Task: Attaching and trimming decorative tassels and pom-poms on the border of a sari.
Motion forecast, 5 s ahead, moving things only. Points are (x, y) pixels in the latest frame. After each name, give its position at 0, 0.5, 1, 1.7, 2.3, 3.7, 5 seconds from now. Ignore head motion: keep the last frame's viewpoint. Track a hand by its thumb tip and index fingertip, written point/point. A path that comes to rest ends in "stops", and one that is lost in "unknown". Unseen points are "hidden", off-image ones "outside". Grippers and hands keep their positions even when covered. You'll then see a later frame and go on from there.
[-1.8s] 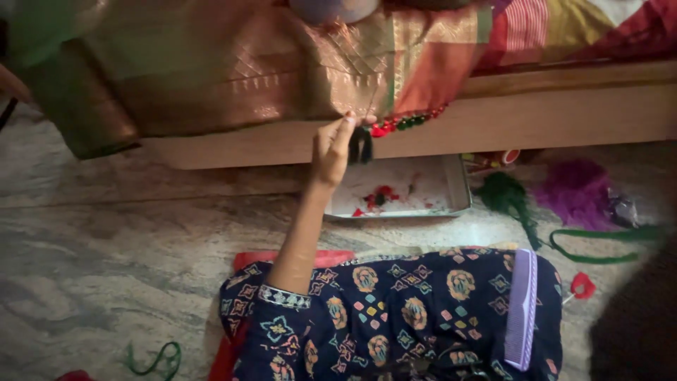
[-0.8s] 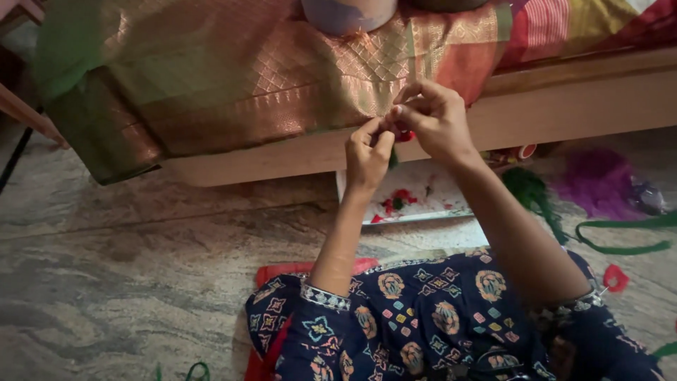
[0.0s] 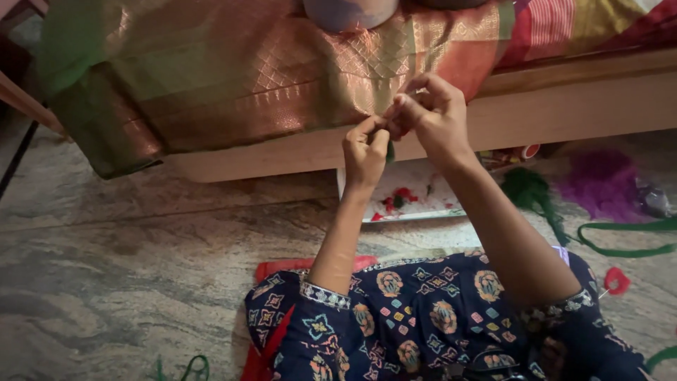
purple comb: (562, 256) (562, 256) (562, 256) (562, 256) (562, 256) (562, 256) (584, 269)
green thread tassel: (389, 147) (386, 143) (388, 141) (386, 149) (384, 150) (382, 135) (375, 131)
left hand: (384, 131)/(397, 131) (377, 130)/(399, 129) (387, 139)/(385, 125) (383, 139)/(372, 143) (381, 147)/(374, 149) (379, 124)/(386, 127) (372, 115)/(380, 118)
right hand: (401, 94)/(401, 93) (402, 72)/(403, 68) (414, 83)/(413, 80) (392, 197)/(381, 189) (384, 132)/(385, 139) (407, 167)/(407, 155) (586, 250)/(594, 247)

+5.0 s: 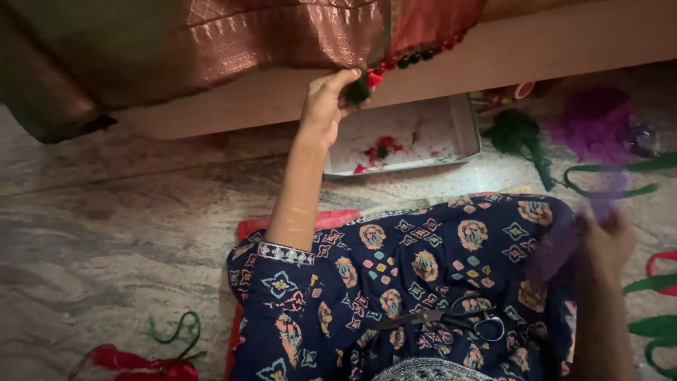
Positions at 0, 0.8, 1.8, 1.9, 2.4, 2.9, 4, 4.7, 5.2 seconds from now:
purple comb: (577, 228) (448, 81) (465, 123) (467, 125) (483, 257) (439, 265) stops
green thread tassel: (357, 91) (359, 91) (364, 102) (365, 103) (365, 97) (366, 101) (364, 109) (367, 99) (371, 97)
left hand: (352, 72)/(361, 75) (358, 78)/(368, 81) (363, 84)/(370, 96) (361, 84)/(369, 97) (366, 97)/(374, 99) (366, 109)/(372, 107) (371, 114)/(367, 106) (369, 103)/(368, 99) (360, 96)/(361, 96)
right hand: (580, 209)/(589, 205) (411, 103)/(391, 97) (408, 105)/(393, 97) (409, 110)/(393, 102) (449, 237)/(445, 234) (372, 94)/(364, 89) (365, 91)/(359, 98) (378, 101)/(370, 96) (367, 102)/(358, 102)

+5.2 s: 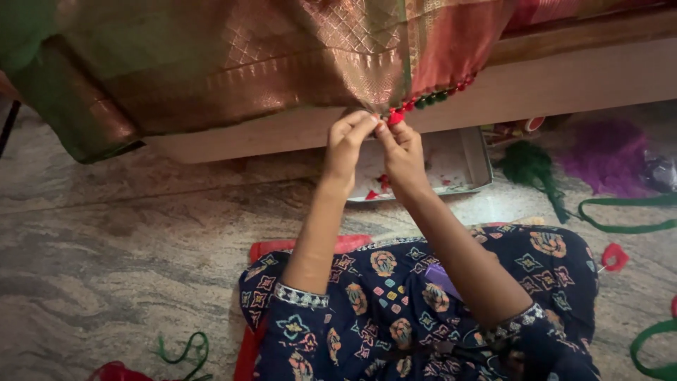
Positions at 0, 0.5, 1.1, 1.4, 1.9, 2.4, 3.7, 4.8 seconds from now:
purple comb: (442, 279) (442, 279) (477, 224) (477, 160) (472, 154) (477, 159) (460, 281) (460, 281)
right hand: (378, 124)/(369, 124) (424, 228)/(425, 216) (439, 196)/(431, 181) (418, 122)/(411, 119) (420, 123)/(414, 117) (420, 139)/(406, 136) (381, 117)/(370, 119) (360, 35)/(356, 31)

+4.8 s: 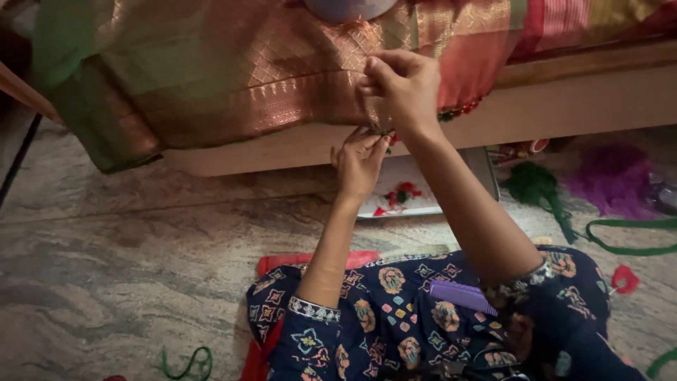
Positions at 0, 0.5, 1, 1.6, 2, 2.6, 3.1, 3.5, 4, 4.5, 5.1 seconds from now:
green thread tassel: (385, 138) (386, 143) (384, 143) (385, 145) (384, 144) (386, 145) (383, 147) (379, 143) (373, 146) (367, 141) (366, 140)
thin gold thread: hidden hidden (382, 53) (380, 54) (386, 53) (393, 49) hidden hidden hidden hidden (565, 334)
left hand: (386, 138)/(388, 138) (384, 141)/(386, 138) (384, 140)/(385, 137) (383, 141)/(386, 138) (384, 140)/(386, 137) (383, 142)/(386, 140) (382, 143)/(384, 142) (378, 140)/(378, 137) (372, 141)/(370, 141) (365, 138)/(364, 136) (365, 136)/(365, 134)
right hand: (372, 60)/(368, 55) (397, 54)/(395, 47) (387, 40)/(385, 37) (387, 43)/(383, 38) (393, 41)/(388, 39) (396, 38)/(395, 36) (419, 69)/(425, 57) (418, 192)/(426, 181) (422, 321)/(428, 305) (514, 378)/(494, 379) (561, 260)/(558, 249)

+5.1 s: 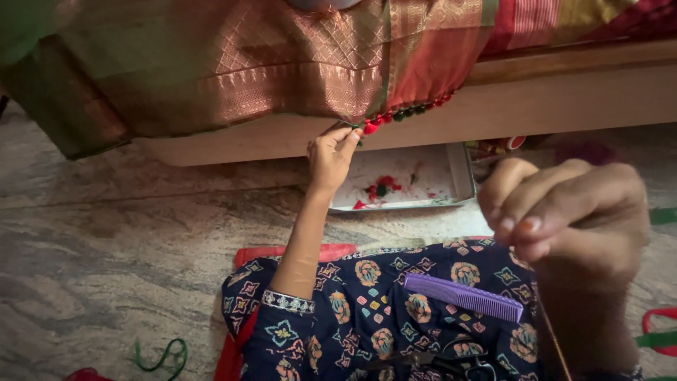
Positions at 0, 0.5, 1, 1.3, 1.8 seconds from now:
green thread tassel: (359, 134) (356, 130) (358, 130) (348, 126) (351, 129)

